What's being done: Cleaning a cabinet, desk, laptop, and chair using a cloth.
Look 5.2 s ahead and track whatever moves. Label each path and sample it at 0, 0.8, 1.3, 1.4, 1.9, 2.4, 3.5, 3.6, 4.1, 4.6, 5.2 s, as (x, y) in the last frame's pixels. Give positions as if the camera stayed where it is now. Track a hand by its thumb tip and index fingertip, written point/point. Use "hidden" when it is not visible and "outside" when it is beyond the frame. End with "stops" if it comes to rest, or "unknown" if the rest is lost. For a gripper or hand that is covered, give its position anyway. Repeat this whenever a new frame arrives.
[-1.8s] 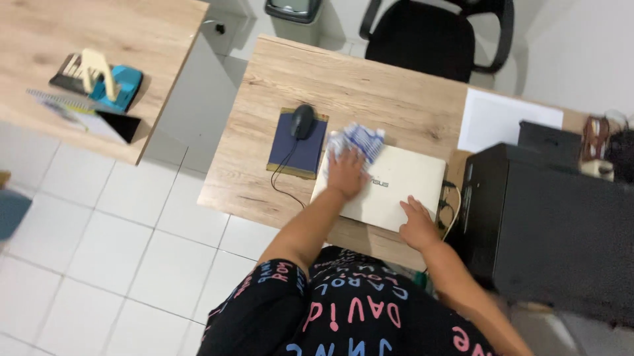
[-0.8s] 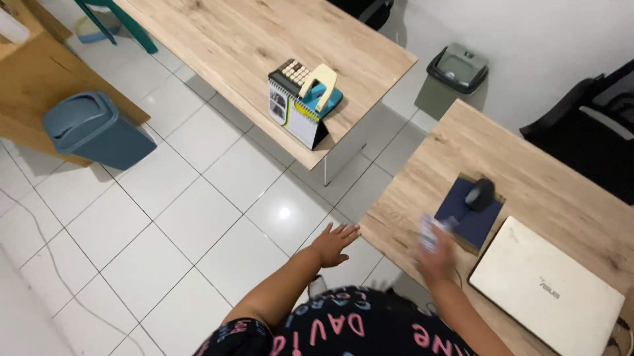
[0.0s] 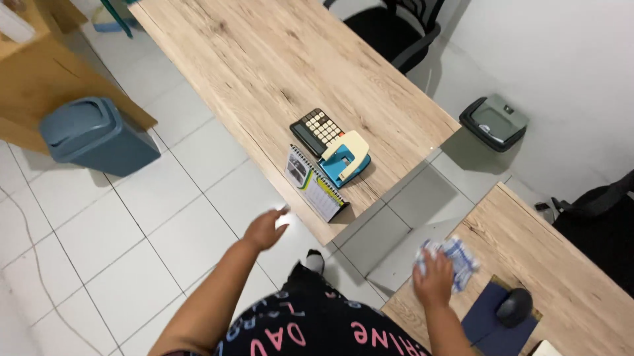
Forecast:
blue and white checked cloth: (448, 261) (401, 146) (343, 122) (324, 135) (360, 133) (438, 124) (283, 139) (288, 143) (285, 144) (305, 169) (238, 120)
left hand: (288, 224)/(288, 210) (275, 174)/(278, 160) (266, 156)/(259, 131) (266, 158)/(259, 131) (266, 154)/(265, 133) (273, 143)/(264, 124) (255, 134)/(269, 114) (252, 130)/(271, 112) (250, 134)/(272, 120) (254, 129)/(272, 114) (229, 111)/(235, 102)
right hand: (415, 263)/(424, 244) (384, 152)/(386, 137) (318, 121)/(324, 109) (289, 143)/(303, 131) (328, 129)/(342, 119) (403, 119)/(420, 110) (273, 144)/(289, 138) (274, 149)/(291, 142) (292, 169)/(302, 165) (280, 164)/(293, 160) (227, 142)/(231, 132)

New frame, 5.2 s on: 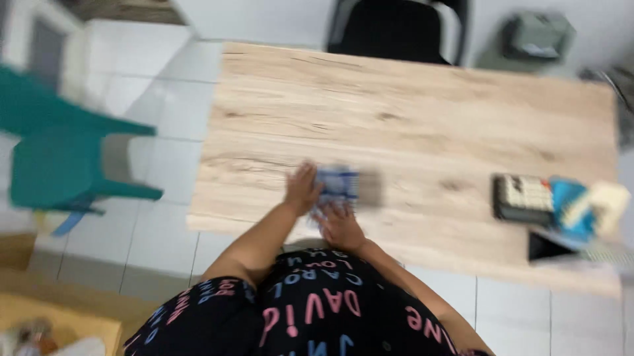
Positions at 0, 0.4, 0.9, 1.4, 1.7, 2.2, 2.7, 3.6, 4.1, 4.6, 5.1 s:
blue and white checked cloth: (334, 191) (331, 216) (284, 228) (304, 177) (376, 230) (321, 299) (371, 225) (351, 299) (380, 234) (293, 331) (278, 293)
left hand: (323, 187)/(319, 168) (335, 233)/(340, 210) (290, 248)/(295, 220) (312, 219)/(320, 185) (351, 262)/(385, 244) (289, 318)/(327, 310) (349, 263)/(380, 240) (322, 282)/(352, 308) (329, 226)/(363, 248) (350, 191)/(376, 206) (357, 212)/(383, 223)
right hand: (333, 222)/(330, 206) (360, 213)/(354, 209) (341, 217)/(347, 197) (369, 226)/(383, 211) (380, 305)/(404, 306) (321, 340)/(342, 345) (330, 328)/(353, 331) (332, 324)/(350, 328) (357, 232)/(374, 249) (298, 300)/(294, 314) (275, 268)/(277, 289)

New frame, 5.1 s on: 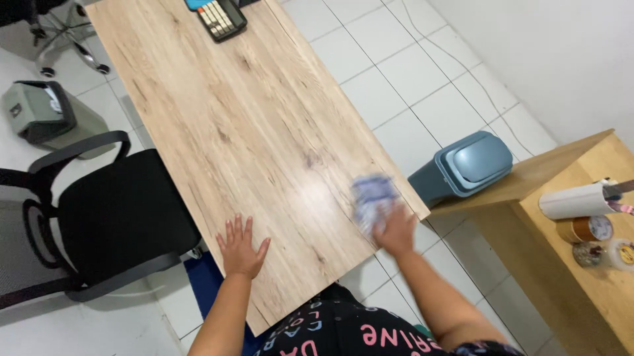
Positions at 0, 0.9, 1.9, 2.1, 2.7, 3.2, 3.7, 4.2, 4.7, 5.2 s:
blue and white checked cloth: (375, 202) (307, 145) (286, 96) (357, 88) (385, 147) (347, 187) (293, 239) (307, 211) (343, 114) (249, 52)
left hand: (268, 239)/(249, 216) (266, 234)/(252, 213) (271, 240)/(256, 217) (266, 241)/(250, 219) (267, 228)/(251, 208) (270, 237)/(258, 210) (269, 238)/(255, 209) (267, 226)/(250, 204) (265, 226)/(248, 207) (267, 212)/(251, 194)
right hand: (370, 224)/(375, 205) (307, 173)/(302, 156) (286, 120)/(286, 104) (344, 112)/(354, 95) (368, 168)/(380, 152) (337, 215)/(342, 196) (305, 264)/(296, 243) (312, 244)/(306, 225) (323, 141)/(328, 124) (228, 86)/(229, 65)

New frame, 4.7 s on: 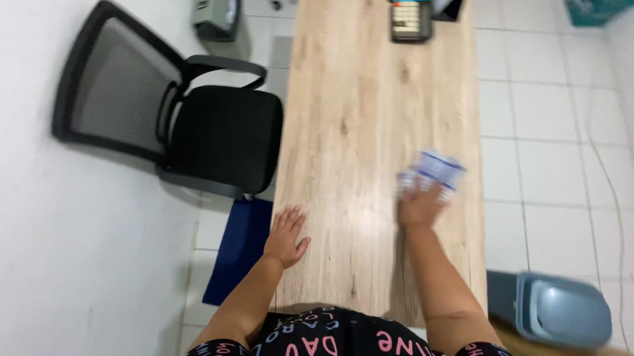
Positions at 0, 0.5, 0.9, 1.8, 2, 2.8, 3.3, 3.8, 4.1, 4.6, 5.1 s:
blue and white checked cloth: (433, 176) (375, 83) (384, 91) (445, 267) (438, 286) (224, 89) (174, 19) (177, 6) (154, 108) outside (241, 39)
black mesh-back office chair: (200, 131) (200, 131) (200, 131) (200, 131) (208, 145) (251, 130) (254, 133) (248, 128) (254, 115) (241, 133) (240, 125)
left hand: (307, 237)/(302, 213) (315, 226)/(311, 203) (314, 225)/(310, 201) (283, 263)/(296, 247) (203, 215)/(206, 203) (140, 117)/(162, 119) (170, 126)/(189, 126) (166, 121)/(186, 119) (160, 136)/(172, 131) (161, 103)/(149, 91) (146, 104)/(131, 80)
right hand: (400, 191)/(412, 178) (341, 104)/(352, 87) (377, 112)/(383, 96) (416, 272)/(434, 266) (406, 274)/(428, 273) (228, 121)/(227, 100) (190, 61)/(175, 47) (183, 36)/(174, 17) (171, 124)/(152, 113) (190, 12)/outside (246, 49)/(246, 35)

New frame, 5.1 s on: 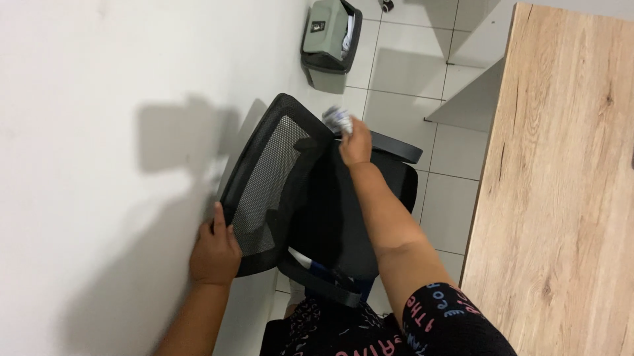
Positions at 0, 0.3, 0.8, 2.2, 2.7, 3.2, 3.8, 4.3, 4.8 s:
blue and white checked cloth: (338, 121) (385, 127) (395, 133) (404, 194) (341, 276) (230, 257) (247, 318) (377, 331) (448, 327)
black mesh-back office chair: (322, 208) (325, 190) (341, 197) (347, 210) (337, 216) (337, 234) (311, 260) (385, 265) (405, 227)
left hand: (230, 228)/(215, 203) (232, 224)/(218, 199) (244, 221)/(232, 194) (238, 241)/(225, 213) (228, 250)/(210, 224) (234, 267)/(232, 241) (228, 295)/(226, 281) (342, 300)/(339, 285) (403, 262)/(389, 243)
right hand: (343, 132)/(345, 115) (386, 156)/(383, 134) (390, 159)/(390, 135) (396, 219)/(391, 200) (357, 287)/(343, 277) (262, 296)/(242, 281) (263, 349)/(237, 340) outside/(362, 342) (451, 352)/(467, 335)

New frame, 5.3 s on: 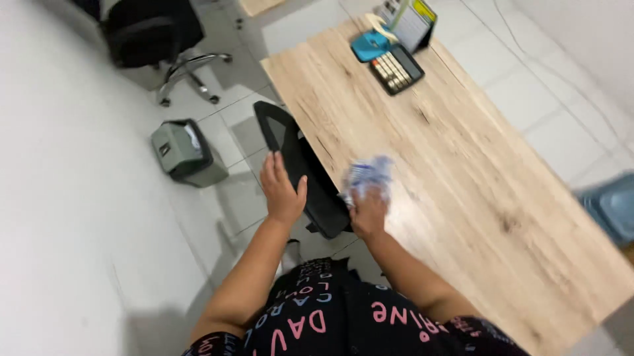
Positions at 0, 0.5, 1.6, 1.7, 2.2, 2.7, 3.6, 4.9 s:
blue and white checked cloth: (368, 180) (483, 253) (418, 191) (497, 201) (416, 136) (567, 257) (414, 231) (376, 133)
black mesh-back office chair: (302, 168) (272, 165) (273, 146) (273, 146) (273, 146) (273, 146) (273, 146) hidden
left hand: (306, 182)/(282, 161) (294, 189)/(292, 171) (346, 217)/(356, 162) (346, 216)/(356, 161) (345, 215)/(356, 162) (341, 213)/(351, 158) (346, 197)/(356, 144) (401, 161)/(397, 135)
right hand: (352, 210)/(355, 191) (441, 243)/(457, 246) (409, 201)/(428, 187) (472, 202)/(500, 203) (403, 150)/(419, 138) (529, 231)/(554, 244) (389, 241)/(414, 236) (471, 277)/(494, 280)

